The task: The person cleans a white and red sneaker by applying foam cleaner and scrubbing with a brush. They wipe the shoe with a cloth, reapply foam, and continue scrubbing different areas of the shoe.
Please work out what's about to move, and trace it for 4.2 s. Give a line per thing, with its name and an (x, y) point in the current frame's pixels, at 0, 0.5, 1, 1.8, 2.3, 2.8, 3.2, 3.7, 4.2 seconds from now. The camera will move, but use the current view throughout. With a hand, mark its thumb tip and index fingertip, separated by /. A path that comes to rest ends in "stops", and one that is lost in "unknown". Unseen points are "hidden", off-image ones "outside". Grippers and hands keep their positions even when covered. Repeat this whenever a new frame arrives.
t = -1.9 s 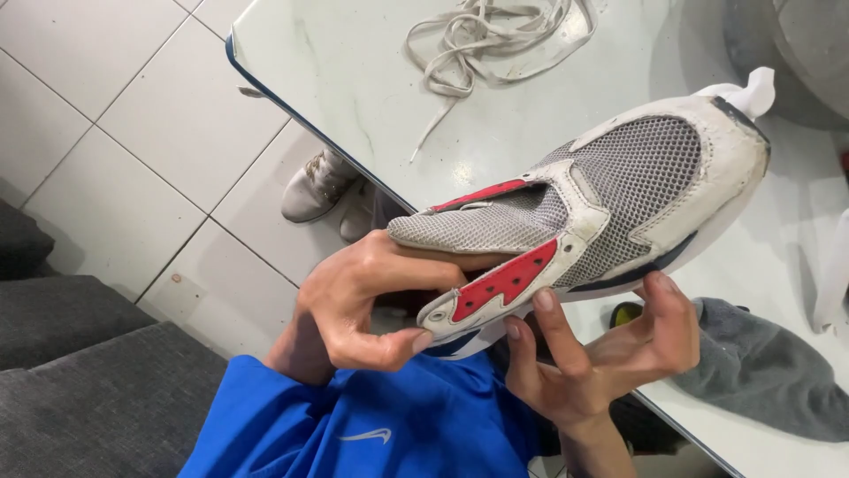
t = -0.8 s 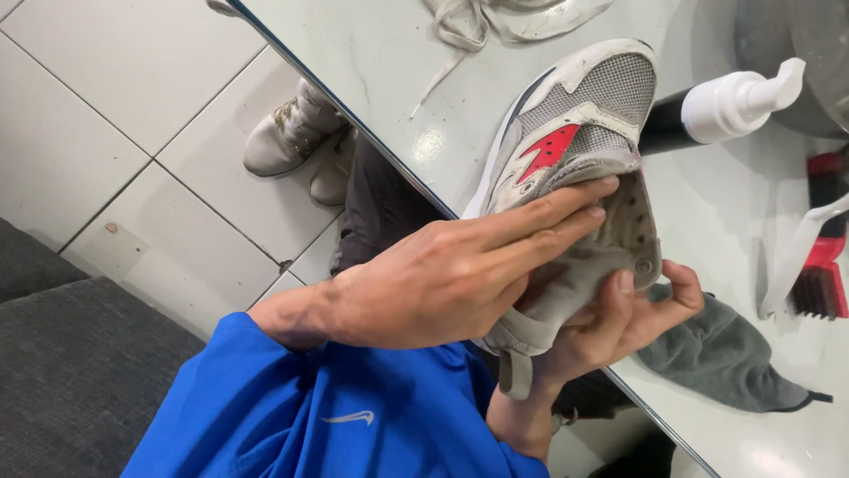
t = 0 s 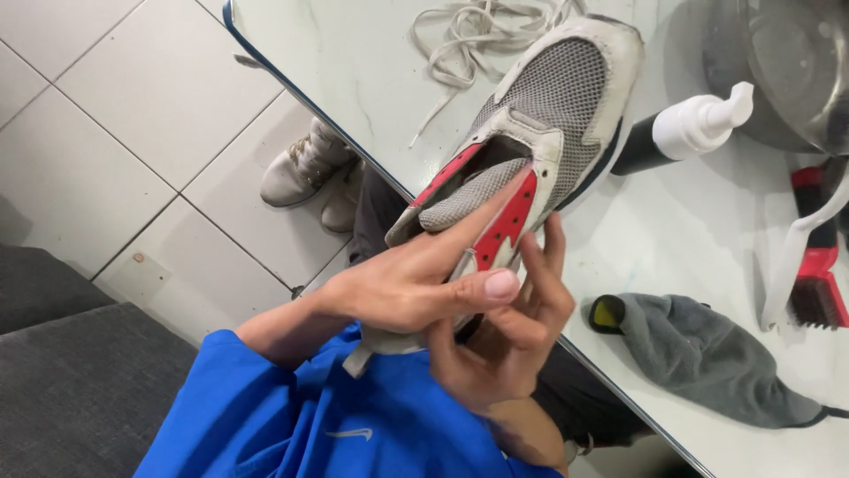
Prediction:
white, grey and red sneaker: (511, 193) (480, 186) (503, 195) (513, 209) (504, 210) (502, 213) (503, 214) (500, 216) (494, 196)
black foam cleaner bottle with white pump: (677, 133) (677, 133) (677, 133) (648, 250) (607, 255) (638, 243) (672, 212) (671, 208) (733, 160)
left hand: (508, 281)/(526, 171) (461, 283)/(494, 145) (481, 313)/(518, 156) (475, 314)/(544, 185) (466, 309)/(537, 182) (463, 307)/(534, 182) (462, 310)/(536, 185) (450, 301)/(531, 184) (444, 278)/(499, 156)
right hand: (464, 283)/(482, 302) (708, 270)/(784, 254) (688, 185)/outside (577, 259)/(649, 196) (579, 251)/(598, 216) (604, 230)/(643, 199) (629, 197)/(664, 165) (625, 199)/(664, 153) (687, 153)/(821, 91)

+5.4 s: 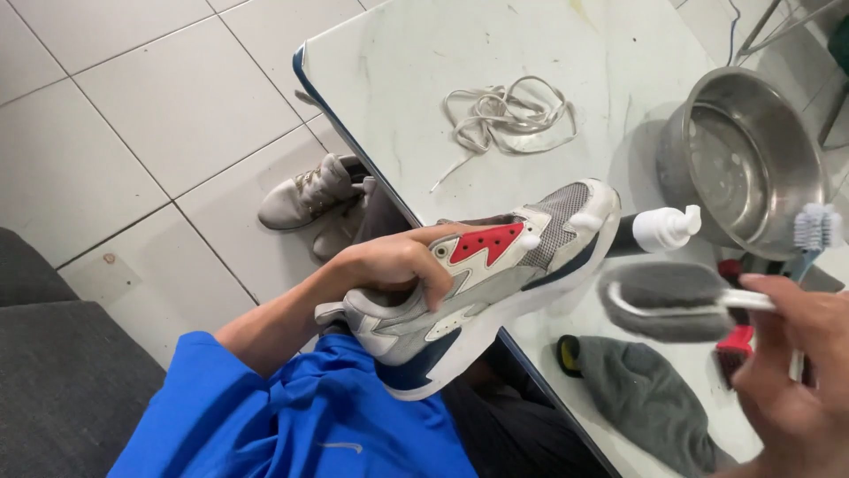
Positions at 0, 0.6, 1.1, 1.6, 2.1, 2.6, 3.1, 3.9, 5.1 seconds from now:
white, grey and red sneaker: (478, 276) (475, 287) (478, 284) (483, 290) (478, 291) (478, 290) (477, 295) (483, 298) (485, 296)
white-handled brush with grey head: (749, 301) (643, 242) (691, 208) (672, 215) (660, 254) (740, 245) (742, 225) (682, 273) (653, 296)
left hand: (437, 301)/(497, 246) (428, 311)/(524, 245) (429, 309)/(518, 242) (429, 316)/(520, 247) (429, 319)/(521, 251) (422, 317)/(520, 255) (419, 325)/(518, 267) (422, 331)/(518, 273) (425, 329)/(521, 269)
right hand: (784, 293)/(757, 283) (637, 231)/(630, 222) (695, 209)/(675, 195) (648, 202)/(648, 211) (671, 240)/(643, 236) (745, 232)/(718, 238) (755, 224)/(732, 219) (701, 254)/(668, 262) (686, 262)/(652, 268)

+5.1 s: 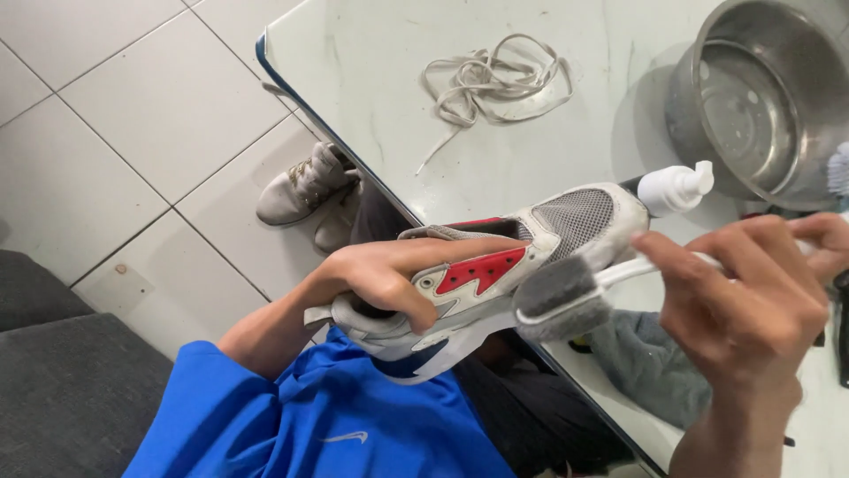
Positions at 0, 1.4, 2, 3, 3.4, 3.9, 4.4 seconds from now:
white-handled brush with grey head: (663, 262) (671, 270) (624, 258) (683, 259) (732, 212) (725, 231) (745, 219)
right hand: (697, 222)/(660, 232) (731, 249)/(667, 242) (612, 230)/(600, 235) (714, 220)/(676, 226) (754, 189)/(714, 189) (708, 257)/(717, 210) (711, 262)/(728, 215)

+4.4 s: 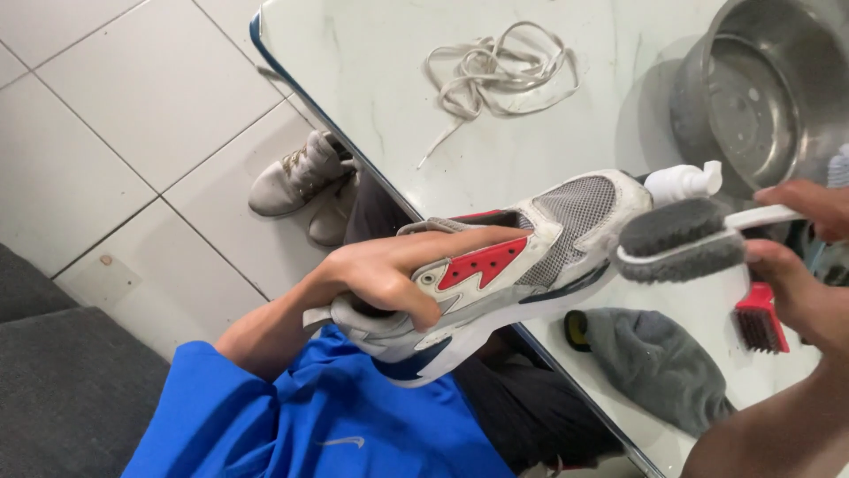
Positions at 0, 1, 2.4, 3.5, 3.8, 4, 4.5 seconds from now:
white, grey and red sneaker: (483, 274) (480, 262) (488, 261) (485, 260) (491, 234) (493, 230) (501, 219)
white-handled brush with grey head: (769, 215) (794, 160) (705, 216) (790, 135) outside (820, 155) outside
left hand: (427, 311)/(525, 233) (421, 296)/(524, 221) (425, 298)/(525, 223) (423, 292)/(523, 215) (424, 277)/(505, 187) (434, 279)/(509, 184) (443, 273)/(510, 179)
right hand: (731, 259)/(750, 211) (739, 195)/(771, 155) (743, 211)/(699, 190) (766, 134)/(743, 115) outside (799, 154)/(817, 147) (835, 139)/outside

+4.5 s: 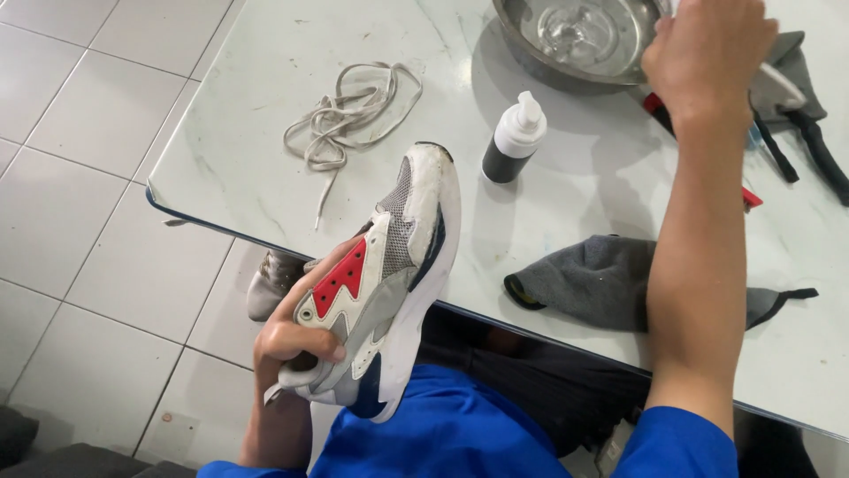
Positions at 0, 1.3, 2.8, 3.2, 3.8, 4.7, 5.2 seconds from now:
white, grey and red sneaker: (369, 281) (356, 316) (368, 280) (368, 282) (366, 299) (349, 302) (360, 293)
white-handled brush with grey head: (723, 46) hidden hidden hidden hidden (426, 188) (435, 151)
left hand: (328, 359)/(367, 240) (322, 375)/(361, 263) (334, 348)/(368, 228) (332, 344)/(374, 232) (338, 356)/(371, 246) stops

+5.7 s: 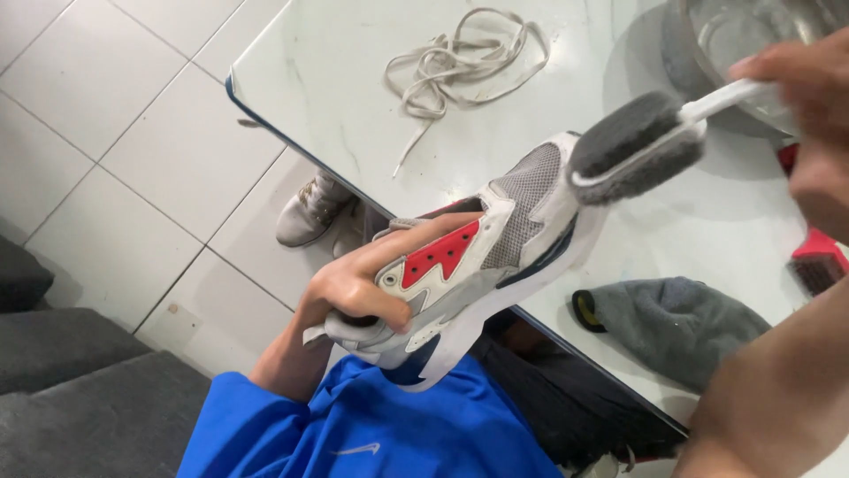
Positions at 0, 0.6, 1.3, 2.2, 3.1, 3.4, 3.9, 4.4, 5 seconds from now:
white, grey and red sneaker: (454, 263) (455, 260) (455, 267) (444, 280) (453, 265) (457, 262) (457, 256) (455, 270) (451, 265)
white-handled brush with grey head: (740, 90) (700, 117) (658, 167) (586, 178) (629, 144) (634, 123) (690, 141) (692, 126) (686, 100)
right hand: (804, 120)/(729, 88) (754, 128)/(689, 109) (732, 154)/(643, 158) (606, 143)/(566, 163) (596, 124)/(564, 151) (659, 101)/(593, 130) (752, 102)/(668, 138) (698, 119)/(661, 117) (689, 97)/(658, 102)

